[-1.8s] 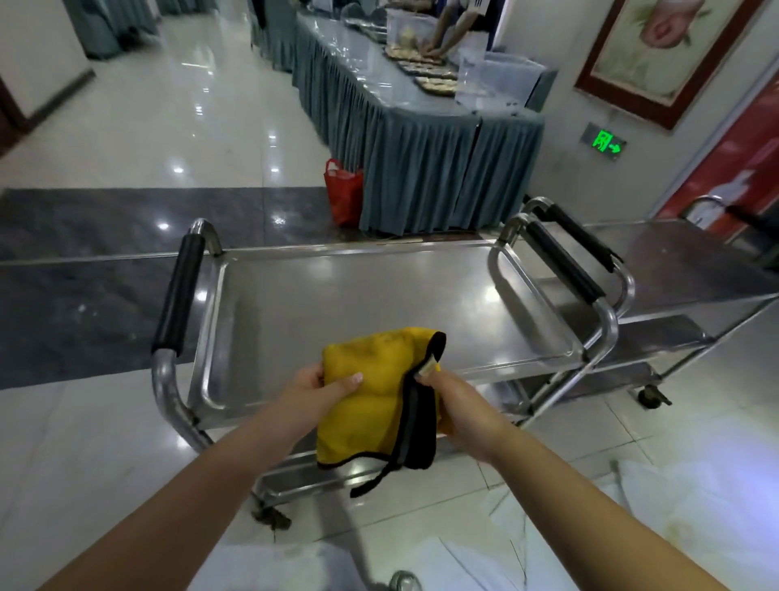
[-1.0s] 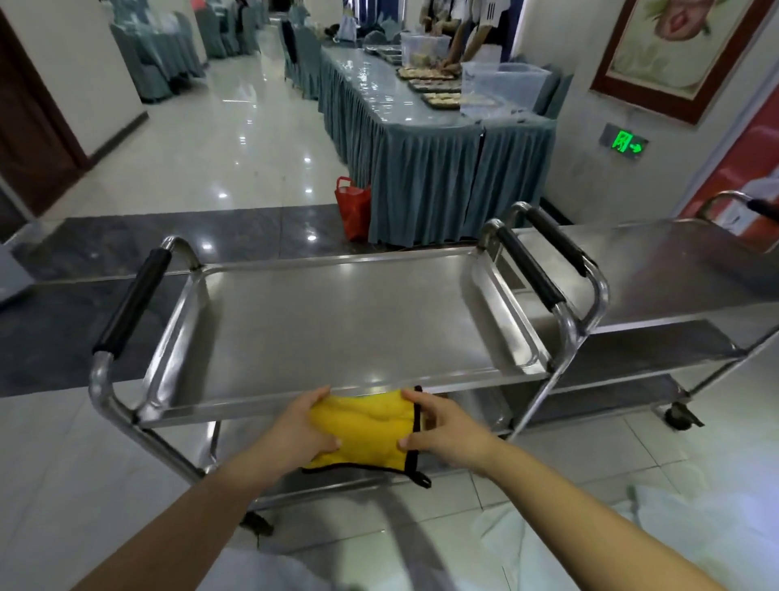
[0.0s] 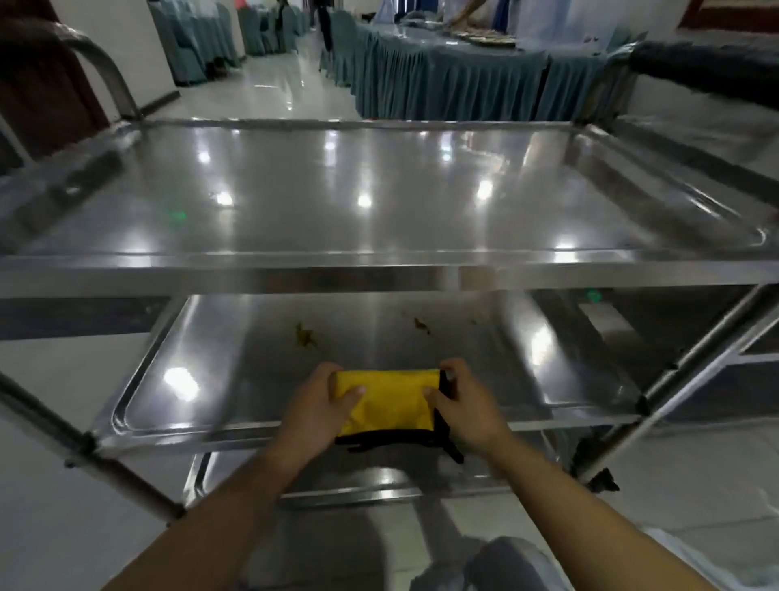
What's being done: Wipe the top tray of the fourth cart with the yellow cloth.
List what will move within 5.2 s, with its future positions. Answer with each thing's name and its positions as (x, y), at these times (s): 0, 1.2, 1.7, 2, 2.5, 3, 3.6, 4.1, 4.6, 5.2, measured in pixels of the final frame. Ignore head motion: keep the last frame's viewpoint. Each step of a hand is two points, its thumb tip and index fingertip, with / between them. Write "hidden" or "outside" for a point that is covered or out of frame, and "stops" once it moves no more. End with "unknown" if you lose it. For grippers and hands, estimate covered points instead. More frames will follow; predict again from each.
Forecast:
yellow cloth with black trim: (389, 405) (354, 379) (361, 379) (248, 374) (277, 369) (295, 377) (356, 355) (349, 361) (493, 354) (579, 354)
left hand: (362, 388)/(345, 374) (286, 396)/(280, 372) (209, 401)/(212, 390) (186, 398)/(173, 379) (189, 404)/(179, 396) (188, 405)/(176, 405) (203, 396)/(205, 398) (287, 394)/(275, 394) (353, 381)/(334, 383) (421, 378)/(401, 364)
right hand: (426, 386)/(438, 367) (327, 397)/(322, 370) (340, 397)/(334, 372) (220, 397)/(216, 368) (250, 385)/(250, 357) (276, 393)/(274, 364) (330, 370)/(333, 343) (327, 379)/(326, 350) (457, 359)/(463, 335) (550, 360)/(555, 337)

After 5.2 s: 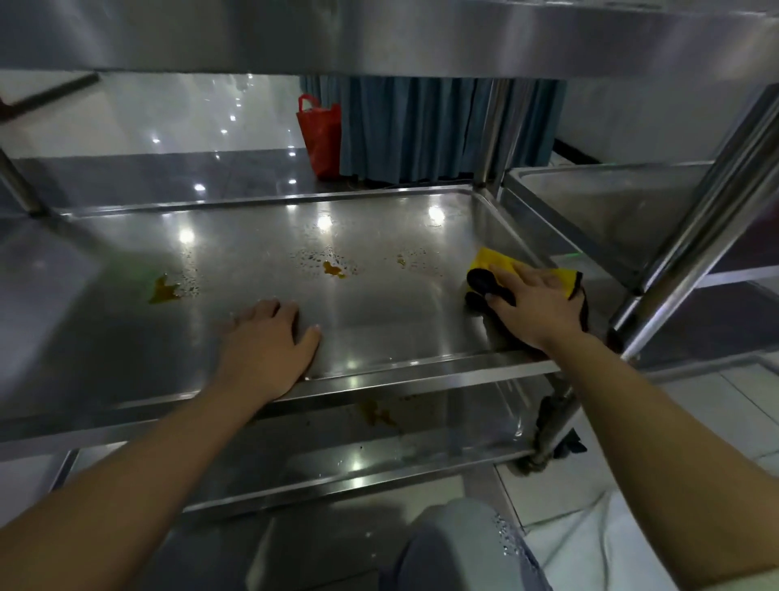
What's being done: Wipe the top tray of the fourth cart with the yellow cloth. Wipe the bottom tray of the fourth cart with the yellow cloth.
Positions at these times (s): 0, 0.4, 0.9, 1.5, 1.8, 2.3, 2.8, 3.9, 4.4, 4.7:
yellow cloth with black trim: (525, 281) (361, 289) (504, 276) (327, 334) outside hidden hidden outside outside outside
left hand: (316, 326)/(295, 313) (312, 325)/(290, 323) (310, 324)/(293, 317) (249, 334)/(249, 288) unknown
right hand: (489, 292)/(495, 266) (336, 312)/(328, 282) (500, 286)/(488, 256) (347, 363)/(311, 322) outside unknown

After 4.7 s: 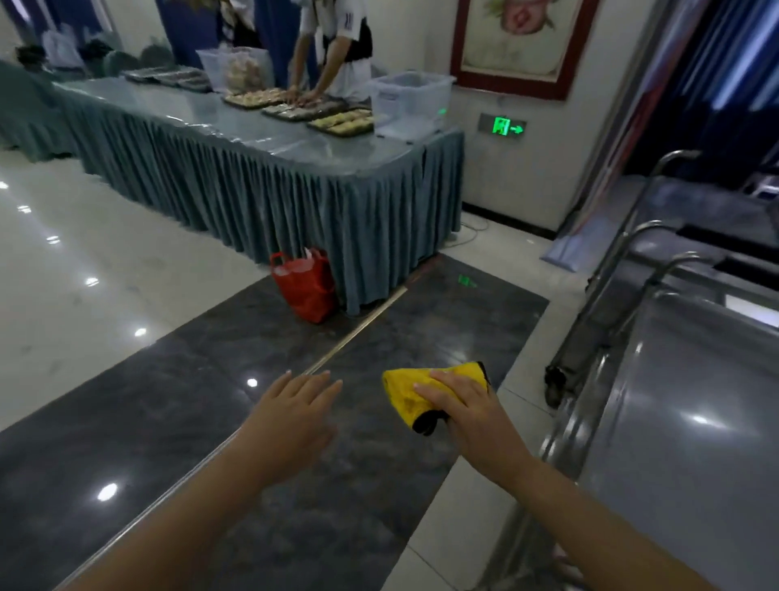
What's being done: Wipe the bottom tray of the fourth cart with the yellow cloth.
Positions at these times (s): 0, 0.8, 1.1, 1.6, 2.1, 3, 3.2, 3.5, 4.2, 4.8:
yellow cloth with black trim: (432, 391) (504, 301) (545, 308) (587, 308) (565, 339) (571, 461) (581, 478) (592, 450) (620, 413) (613, 404)
left hand: (334, 439)/(334, 390) (418, 273)/(436, 258) (482, 273)/(502, 265) (550, 276)/(575, 276) (571, 311)/(595, 322) (580, 430)/(598, 435) (575, 411)/(610, 420) (580, 417)/(610, 420) (607, 395)/(617, 398) (613, 374)/(618, 382)
right hand: (449, 414)/(423, 384) (501, 317)/(502, 289) (542, 321)/(549, 297) (576, 318)/(591, 301) (551, 342)/(572, 335) (563, 449)/(584, 459) (582, 465)/(595, 479) (590, 436)/(606, 443) (613, 404)/(629, 405) (609, 398)/(622, 397)

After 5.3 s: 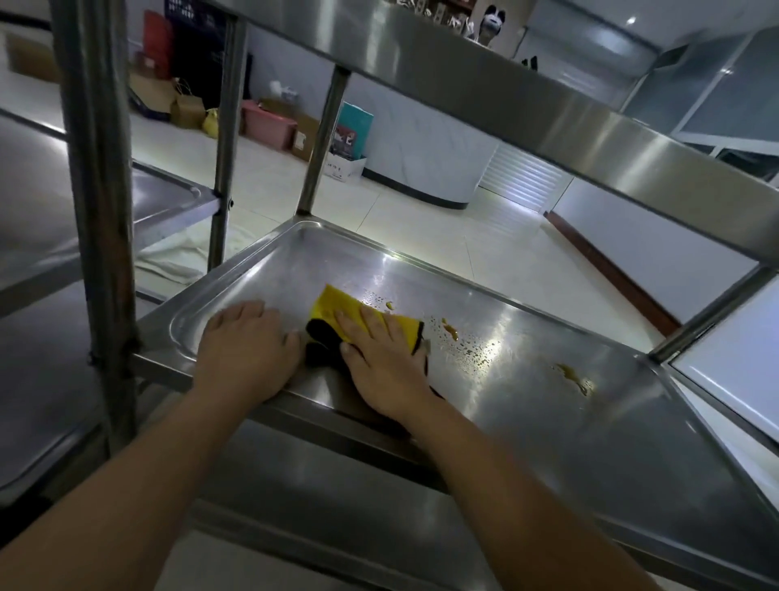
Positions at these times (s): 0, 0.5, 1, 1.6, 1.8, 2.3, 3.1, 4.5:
yellow cloth with black trim: (364, 330) (331, 281) (459, 343) (507, 354) (506, 401) (520, 412) (646, 440) (607, 405)
left hand: (292, 328)/(272, 335) (303, 336)/(290, 324) (349, 352)/(329, 329) (367, 363)/(341, 356) (374, 371)/(355, 358) (382, 377)/(355, 377) (486, 410)/(458, 403) (553, 425)/(523, 416)
right hand: (343, 339)/(339, 307) (305, 285)/(305, 264) (432, 344)/(437, 318) (482, 357)/(488, 333) (482, 415)/(482, 375) (496, 425)/(495, 386) (629, 447)/(628, 415) (595, 419)/(585, 387)

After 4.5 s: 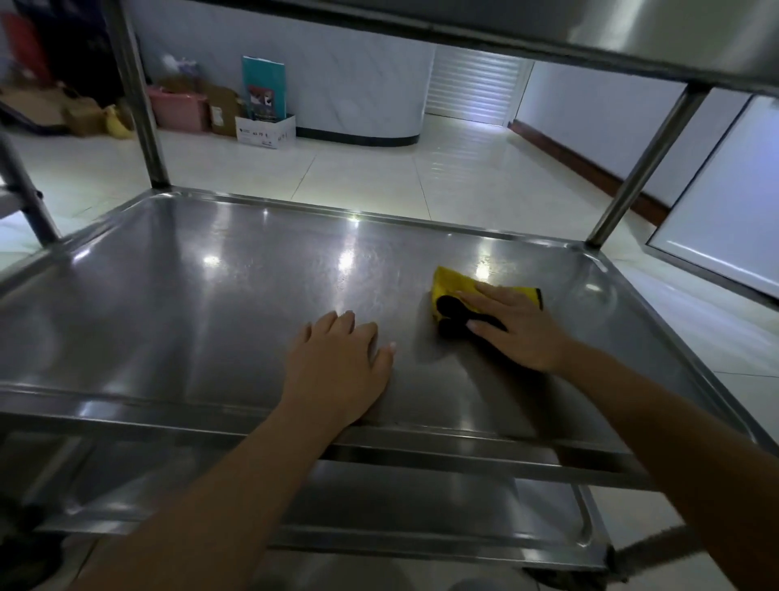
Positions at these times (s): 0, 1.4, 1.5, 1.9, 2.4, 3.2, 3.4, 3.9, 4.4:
yellow cloth with black trim: (482, 302) (515, 296) (582, 304) (565, 338) (544, 355) (355, 385) (322, 462) (317, 514) (370, 492)
left hand: (389, 341)/(373, 340) (435, 366)/(406, 330) (437, 367)/(407, 330) (435, 364)/(406, 328) (280, 360)/(262, 362) (220, 371)/(212, 374) (199, 409)/(218, 388) (212, 507)/(225, 456) (211, 496)/(166, 452)
right hand: (469, 320)/(460, 289) (483, 313)/(493, 279) (545, 315)/(561, 287) (536, 352)/(534, 318) (519, 364)/(519, 331) (368, 405)/(333, 357) (348, 495)/(303, 446) (335, 530)/(299, 498) (345, 523)/(352, 480)

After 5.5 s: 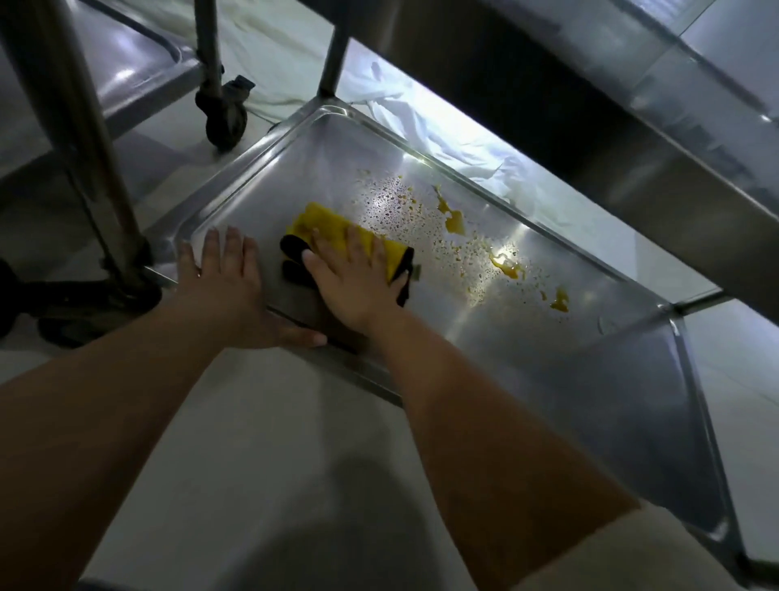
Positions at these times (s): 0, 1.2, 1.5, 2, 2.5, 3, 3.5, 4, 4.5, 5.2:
yellow cloth with black trim: (347, 250) (500, 291) (523, 309) (566, 370) (543, 336) (667, 408) (616, 427) (706, 474) (555, 352) (418, 261)
left hand: (326, 335)/(245, 233) (362, 340)/(332, 253) (464, 406)/(424, 300) (482, 404)/(422, 296) (526, 421)/(471, 323) (517, 439)/(473, 324) (513, 437)/(472, 324) (506, 464)/(475, 345) (452, 397)/(426, 317) (402, 362)/(354, 268)
right hand: (306, 253)/(316, 228) (476, 294)/(489, 274) (487, 308)/(507, 290) (549, 392)/(554, 355) (508, 348)/(517, 317) (642, 401)/(657, 389) (610, 454)/(610, 417) (670, 465)/(685, 447) (541, 373)/(545, 337) (392, 271)/(398, 246)

